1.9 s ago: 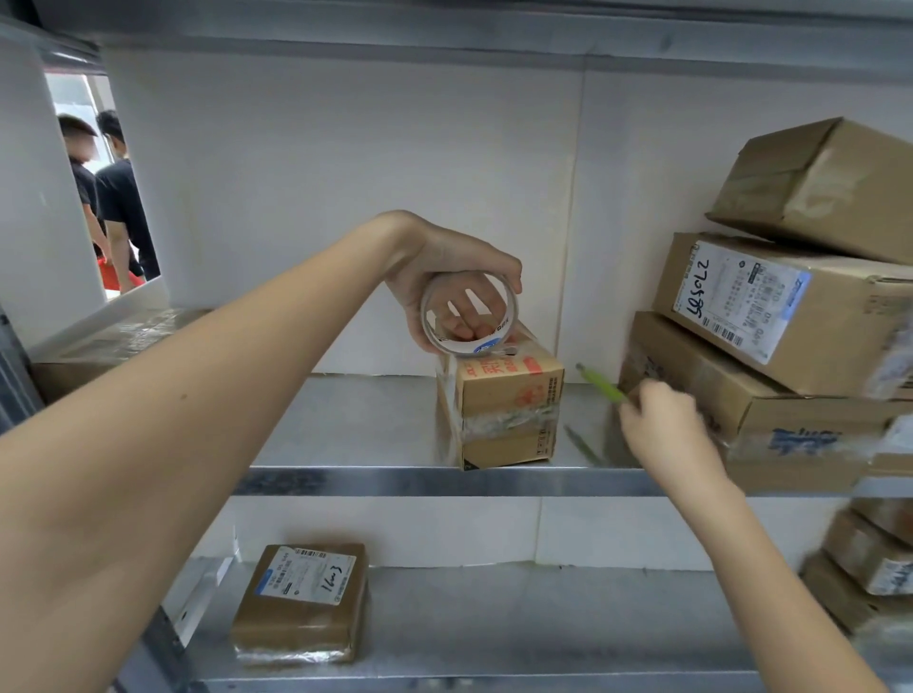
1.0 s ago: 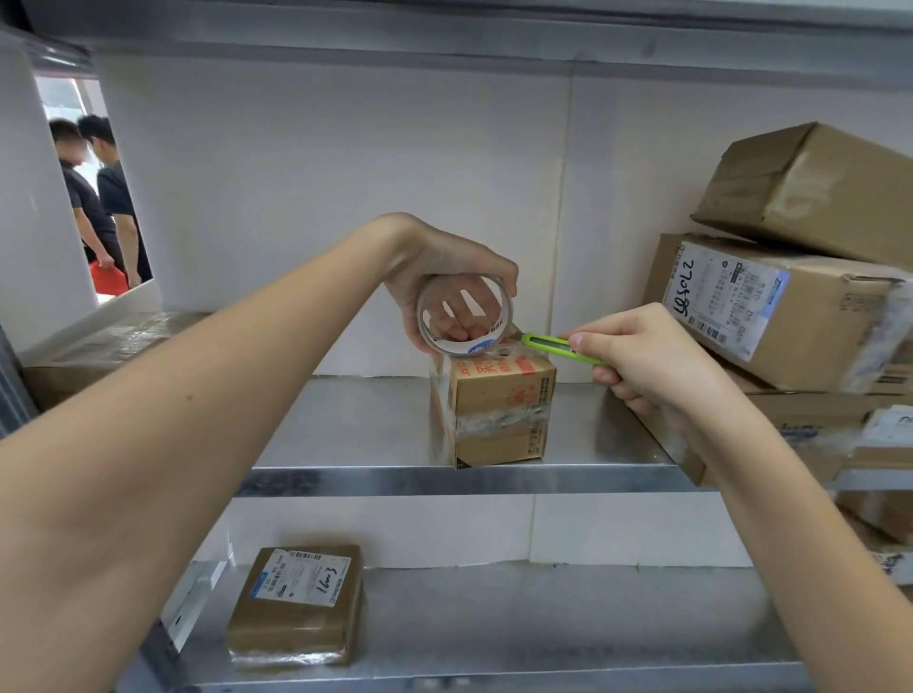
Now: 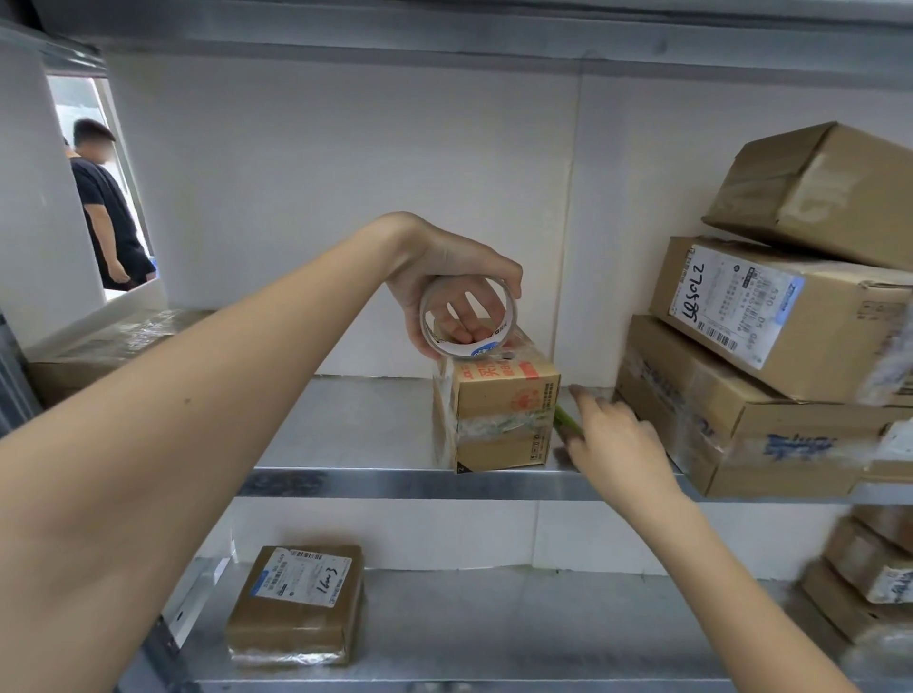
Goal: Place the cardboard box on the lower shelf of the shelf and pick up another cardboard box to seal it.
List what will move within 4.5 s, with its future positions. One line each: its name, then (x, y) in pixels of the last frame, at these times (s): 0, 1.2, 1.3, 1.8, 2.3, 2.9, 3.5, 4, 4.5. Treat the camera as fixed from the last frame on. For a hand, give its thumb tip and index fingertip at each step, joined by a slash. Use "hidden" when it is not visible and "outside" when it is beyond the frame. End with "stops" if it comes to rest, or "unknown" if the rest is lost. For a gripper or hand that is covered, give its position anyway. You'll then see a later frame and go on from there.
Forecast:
clear tape roll: (466, 316) (444, 317) (434, 321) (362, 360) (336, 343) (307, 333) (284, 318) (273, 416) (246, 411)
green utility knife: (569, 426) (556, 457) stops
small cardboard box with red print: (496, 406) (496, 406) (496, 406) (496, 406) (496, 406) (496, 406) (496, 406) (459, 391) (436, 393)
left hand: (517, 307)/(499, 333) (485, 284)/(495, 321) (466, 281)/(489, 311) (382, 330)/(411, 313) (371, 344)/(368, 336) (359, 327)/(350, 339) (342, 320)/(328, 329) (304, 414)/(294, 387) (417, 339)/(420, 318)
right hand: (572, 420)/(569, 388) (484, 394)/(511, 341) (484, 384)/(509, 343) (399, 309)/(403, 305) (362, 318)/(359, 319) (353, 315)/(354, 318) (334, 299)/(386, 270) (464, 385)/(456, 350) (442, 271)/(447, 290)

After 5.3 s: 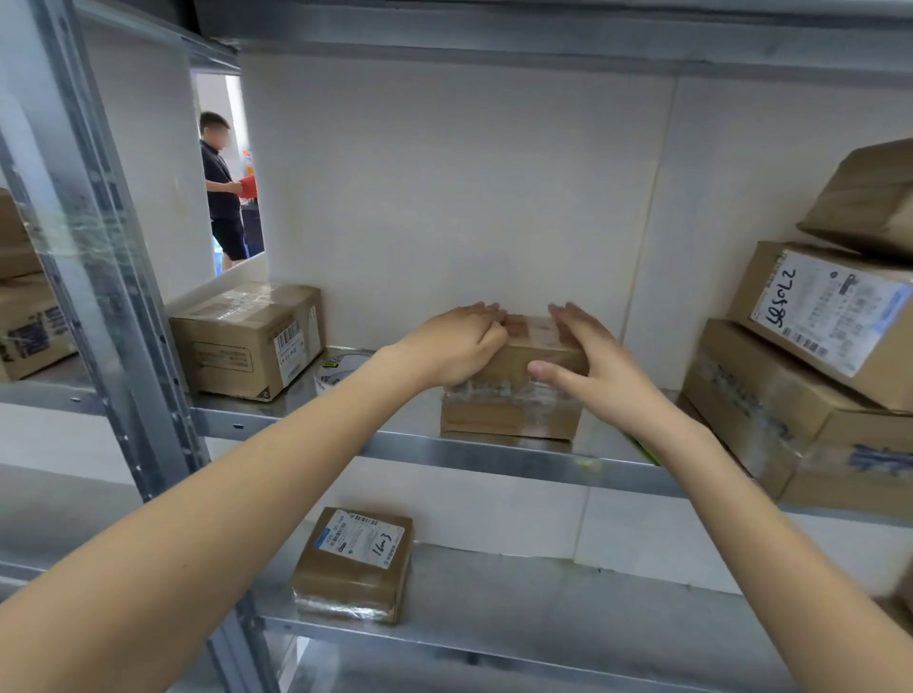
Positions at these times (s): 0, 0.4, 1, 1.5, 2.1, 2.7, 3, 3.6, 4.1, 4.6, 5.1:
small cardboard box with red print: (514, 379) (501, 363) (500, 378) (505, 375) (511, 378) (522, 381) (522, 385) (517, 393) (526, 420) (518, 506) outside
left hand: (500, 322)/(496, 327) (474, 288)/(458, 269) (478, 307)/(464, 331) (481, 292)/(472, 329) (494, 307)/(487, 331) (503, 290)/(496, 329) (501, 319)/(487, 342) (496, 328)/(485, 342) (445, 325)/(483, 341) (429, 376)/(462, 389) (364, 580)/(397, 590)
right hand: (525, 362)/(542, 312) (523, 312)/(537, 327) (469, 322)/(498, 314) (526, 374)/(533, 337) (494, 293)/(515, 321) (535, 354)/(541, 330) (541, 317)/(547, 341) (508, 362)/(533, 338) (600, 346)/(571, 356) (588, 394)/(555, 391) (525, 584)/(517, 556)

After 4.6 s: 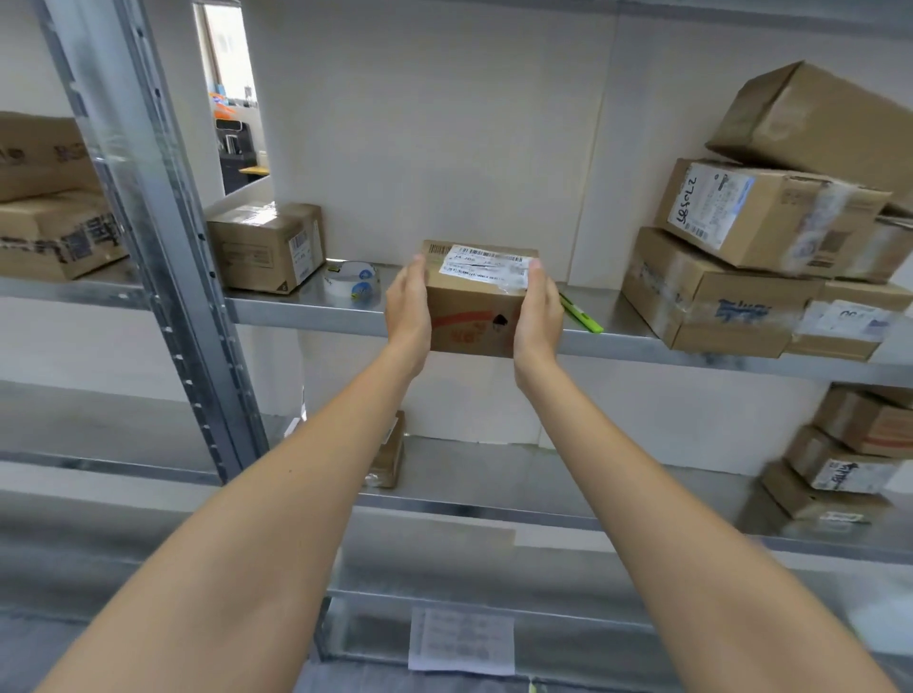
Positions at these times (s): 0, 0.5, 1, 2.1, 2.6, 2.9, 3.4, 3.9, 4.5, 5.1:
small cardboard box with red print: (475, 299) (437, 435) (360, 398) (343, 412) stops
small brown cardboard box with barcode: (265, 246) (265, 246) (265, 246) (265, 246) (265, 246) (265, 246) (261, 237) (266, 213) (456, 243) (456, 253)
left hand: (417, 257)/(442, 269) (373, 408)/(397, 417) (314, 372)/(332, 382) (298, 372)/(296, 395) (291, 352)/(294, 356) (258, 266)/(270, 281) (251, 242)/(216, 231) (243, 203)/(216, 213) (416, 219)/(422, 217) (409, 247)/(418, 249)
right hand: (532, 261)/(511, 269) (489, 407)/(485, 398) (393, 381)/(390, 386) (377, 390)/(373, 409) (366, 349)/(405, 364) (320, 299)/(335, 335) (301, 191)/(311, 213) (309, 162)/(323, 180) (490, 222)/(508, 234) (496, 252)/(509, 270)

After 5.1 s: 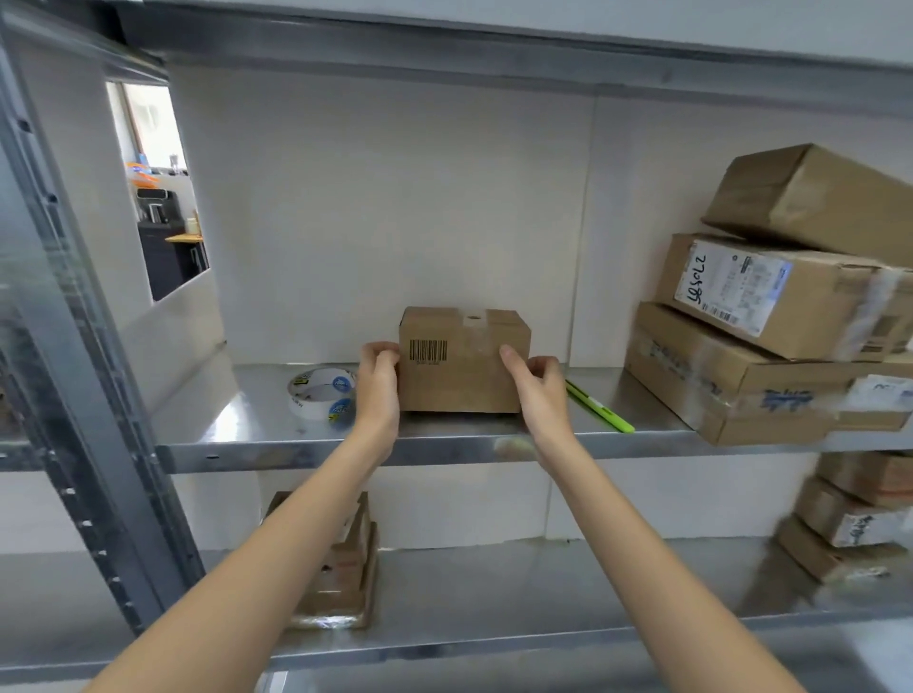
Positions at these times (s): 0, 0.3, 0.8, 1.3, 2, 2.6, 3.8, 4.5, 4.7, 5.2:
clear tape roll: (322, 391) (322, 391) (322, 391) (326, 391) (456, 347) (481, 377) (495, 400) (488, 386) stops
left hand: (399, 353)/(408, 352) (411, 324)/(407, 338) (414, 327)/(404, 334) (368, 405)/(343, 389) (466, 337)/(469, 343) (500, 385)/(503, 367) (505, 406)/(526, 428) (495, 354)/(516, 383) (496, 362)/(514, 377) (486, 362)/(507, 379)
right hand: (503, 350)/(516, 365) (506, 338)/(514, 362) (511, 330)/(505, 350) (519, 326)/(508, 351) (457, 310)/(454, 309) (472, 331)/(467, 341) (484, 253)/(499, 246) (467, 275)/(481, 274) (469, 283)/(476, 282) (462, 308)/(472, 304)

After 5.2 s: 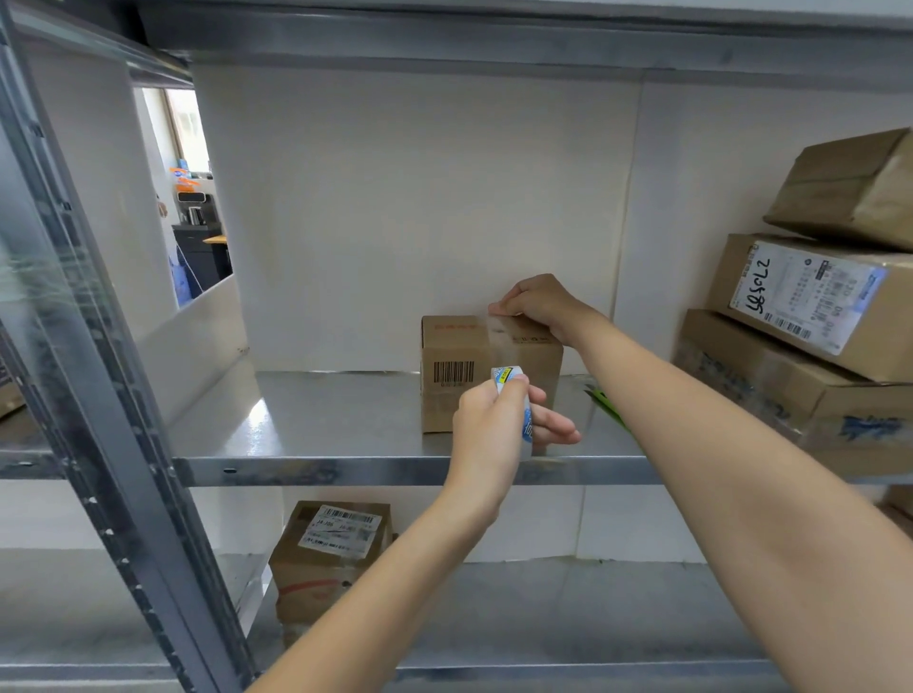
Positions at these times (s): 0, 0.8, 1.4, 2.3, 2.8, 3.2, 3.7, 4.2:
clear tape roll: (512, 404) (418, 406) (400, 402) (411, 322) (476, 312) (445, 314) (393, 377) (397, 379)
small brown cardboard box with barcode: (489, 372) (476, 380) (468, 387) (465, 370) (480, 393) (473, 392) stops
left hand: (518, 379)/(541, 398) (426, 357)/(445, 329) (409, 354)/(443, 324) (421, 284)/(413, 294) (462, 294)/(457, 291) (422, 284)/(433, 256) (381, 345)/(416, 323) (383, 347)/(414, 325)
right hand: (491, 316)/(501, 312) (512, 349)/(499, 356) (430, 374)/(430, 325) (472, 350)/(503, 366) (446, 363)/(490, 320) (453, 372)/(503, 320) (453, 374)/(488, 340) (427, 378)/(461, 358)

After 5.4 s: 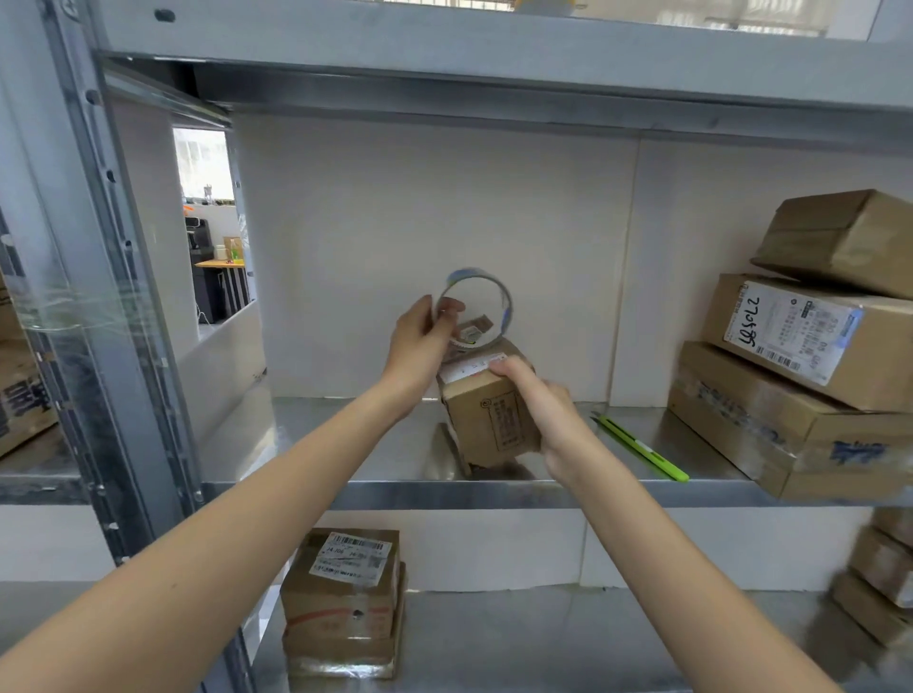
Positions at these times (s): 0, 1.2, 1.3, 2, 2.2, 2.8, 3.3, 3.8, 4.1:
clear tape roll: (472, 309) (510, 325) (512, 325) (452, 334) (424, 372) (436, 394) (434, 395) (504, 336) (507, 341)
small brown cardboard box with barcode: (489, 404) (516, 417) (517, 417) (509, 409) (508, 410) (508, 411) (508, 410) (488, 421) (495, 421)
left hand: (447, 311)/(459, 309) (485, 310)/(490, 314) (487, 308)/(492, 312) (441, 304)/(448, 300) (419, 339)/(429, 331) (422, 366)/(427, 364) (417, 381)/(409, 348) (481, 352)/(486, 328) (481, 360)/(493, 343)
right hand: (491, 361)/(494, 384) (498, 369)/(508, 364) (496, 368)/(507, 365) (497, 365)/(526, 347) (498, 366)/(526, 348) (469, 394)/(478, 344) (476, 390)/(468, 347) (517, 373)/(501, 361) (514, 382)/(505, 382)

